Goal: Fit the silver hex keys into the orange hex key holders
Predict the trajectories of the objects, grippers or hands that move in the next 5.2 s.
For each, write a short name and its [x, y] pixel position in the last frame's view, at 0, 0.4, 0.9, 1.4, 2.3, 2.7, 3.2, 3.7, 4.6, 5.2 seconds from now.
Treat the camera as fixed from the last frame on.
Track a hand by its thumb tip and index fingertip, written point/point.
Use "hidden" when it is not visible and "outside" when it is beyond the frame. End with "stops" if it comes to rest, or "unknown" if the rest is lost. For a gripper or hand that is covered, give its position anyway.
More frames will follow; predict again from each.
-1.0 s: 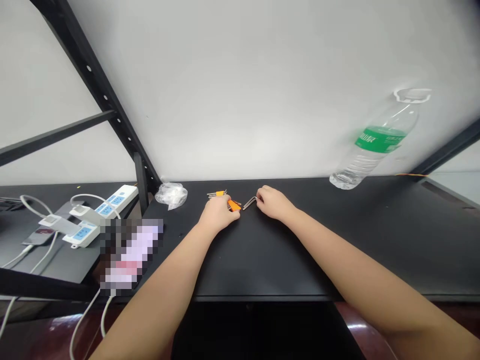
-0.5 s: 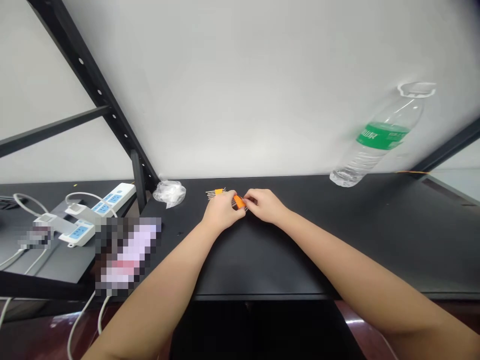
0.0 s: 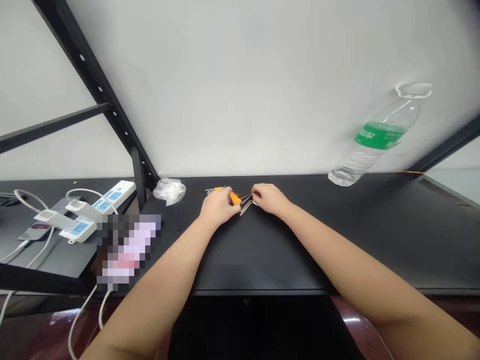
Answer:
orange hex key holder: [235, 198] [231, 195] [239, 198] [242, 199] [242, 198] [242, 199] [246, 200] [244, 203] [235, 195] [235, 195]
left hand: [238, 205]/[234, 200] [236, 202]/[231, 197] [243, 205]/[239, 199] [243, 207]/[241, 203] [243, 206]/[241, 199] [244, 206]/[244, 196] [248, 207]/[247, 201] [245, 208]/[244, 201] [238, 201]/[235, 190] [239, 201]/[235, 191]
right hand: [256, 195]/[255, 197] [254, 202]/[247, 197] [252, 200]/[250, 197] [249, 199]/[245, 197] [262, 195]/[257, 195] [265, 198]/[260, 199] [253, 199]/[247, 197] [250, 197]/[247, 199] [265, 197]/[257, 194] [270, 197]/[261, 199]

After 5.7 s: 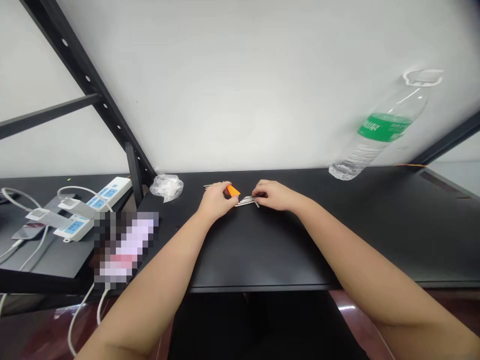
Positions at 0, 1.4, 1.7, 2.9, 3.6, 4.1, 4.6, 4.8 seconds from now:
silver hex key: [249, 202] [247, 190] [249, 189] [234, 194] [236, 196] [238, 200] [239, 198] hidden
silver hex key: hidden hidden hidden hidden [242, 202] [244, 190] [242, 192] [241, 196]
left hand: [237, 197]/[234, 186] [237, 193]/[237, 178] [236, 193]/[236, 178] [229, 194]/[232, 176] [230, 197]/[234, 178] [232, 199]/[237, 180] [233, 199]/[237, 181] [235, 200]/[241, 183]
right hand: [258, 200]/[254, 200] [257, 189]/[255, 189] [259, 186]/[256, 187] [249, 204]/[247, 204] [251, 205]/[252, 209] [251, 195]/[251, 198] [249, 196]/[245, 197] [247, 198]/[241, 200]

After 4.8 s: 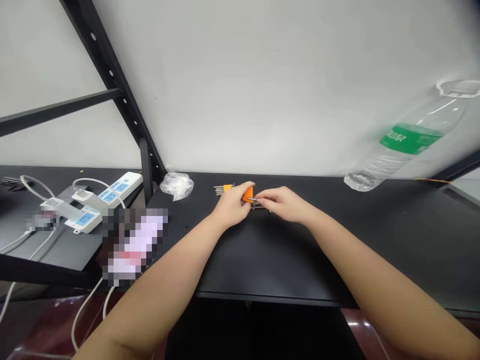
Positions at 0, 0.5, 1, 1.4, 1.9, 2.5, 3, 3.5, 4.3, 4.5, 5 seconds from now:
left hand: [248, 203]/[255, 185] [249, 199]/[255, 183] [256, 201]/[260, 195] [256, 201]/[260, 193] [249, 197]/[253, 182] [247, 197]/[254, 180] [247, 198]/[254, 182] [251, 199]/[254, 186] [250, 198]/[253, 181] stops
right hand: [262, 201]/[254, 203] [265, 195]/[255, 195] [254, 193]/[259, 197] [255, 192]/[260, 195] [272, 212]/[271, 214] [274, 207]/[273, 206] [268, 198]/[268, 198] [256, 189]/[257, 196] [269, 204]/[270, 207] [269, 204]/[271, 207] [268, 201]/[266, 200]

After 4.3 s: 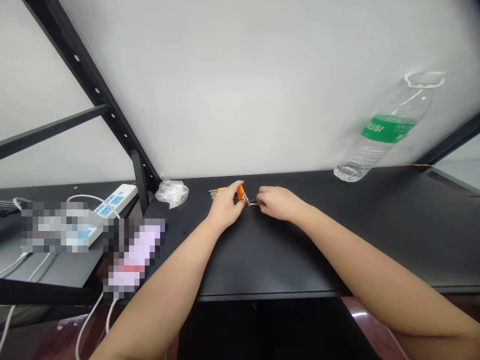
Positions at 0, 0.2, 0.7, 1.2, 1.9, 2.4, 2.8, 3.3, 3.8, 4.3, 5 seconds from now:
silver hex key: hidden hidden hidden hidden [254, 203] [251, 194] [251, 194] [251, 195] [247, 196] hidden hidden
left hand: [242, 201]/[244, 183] [242, 201]/[244, 183] [240, 201]/[245, 184] [244, 204]/[250, 190] [239, 201]/[241, 183] [239, 203]/[244, 187] [242, 204]/[246, 187] [244, 206]/[249, 190] [243, 205]/[246, 197] [241, 205]/[244, 188] [239, 205]/[246, 188]
right hand: [262, 204]/[264, 207] [262, 204]/[264, 207] [260, 202]/[258, 201] [249, 193]/[253, 197] [265, 209]/[265, 208] [263, 202]/[260, 201] [263, 203]/[258, 200] [253, 192]/[257, 194] [245, 193]/[247, 199] [263, 201]/[261, 201] [262, 202]/[258, 200]

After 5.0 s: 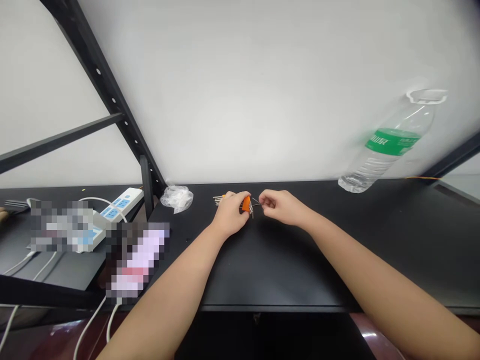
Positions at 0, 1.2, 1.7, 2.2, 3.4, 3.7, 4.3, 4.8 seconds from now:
left hand: [245, 212]/[252, 195] [247, 212]/[252, 196] [251, 214]/[255, 202] [246, 211]/[250, 194] [248, 214]/[251, 199] [248, 215]/[252, 201] [252, 216]/[252, 205] [248, 213]/[246, 205]
right hand: [268, 210]/[264, 207] [264, 205]/[261, 205] [254, 197]/[260, 203] [265, 202]/[260, 200] [267, 208]/[263, 207] [268, 209]/[264, 209] [253, 196]/[259, 203] [253, 211]/[245, 201]

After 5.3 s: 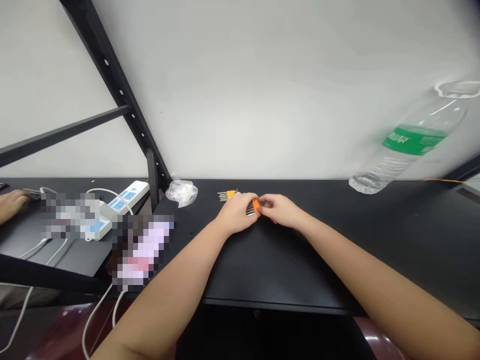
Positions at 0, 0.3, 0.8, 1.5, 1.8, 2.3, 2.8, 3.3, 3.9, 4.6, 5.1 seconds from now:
orange hex key holder: [256, 206] [278, 203] [284, 202] [297, 197] [297, 197] [297, 197] [297, 197] [297, 197] [297, 197] hidden hidden
yellow-orange hex key holder: [231, 194] [233, 196] [244, 201] [255, 204] [257, 205] [257, 205] [257, 208] [250, 209] [256, 207] [248, 206] [249, 198]
left hand: [255, 213]/[258, 202] [233, 204]/[235, 187] [247, 209]/[246, 195] [258, 214]/[255, 199] [260, 214]/[256, 198] [262, 213]/[262, 202] [262, 219]/[263, 211] [253, 218]/[252, 211] [259, 218]/[261, 204] [254, 215]/[249, 212] [256, 207]/[254, 200]
right hand: [261, 210]/[257, 206] [281, 200]/[285, 200] [266, 203]/[258, 195] [260, 205]/[257, 198] [261, 209]/[257, 198] [262, 206]/[258, 200] [263, 203]/[260, 200] [273, 207]/[268, 204] [261, 208]/[260, 204] [273, 206]/[274, 204] [275, 205]/[273, 202]

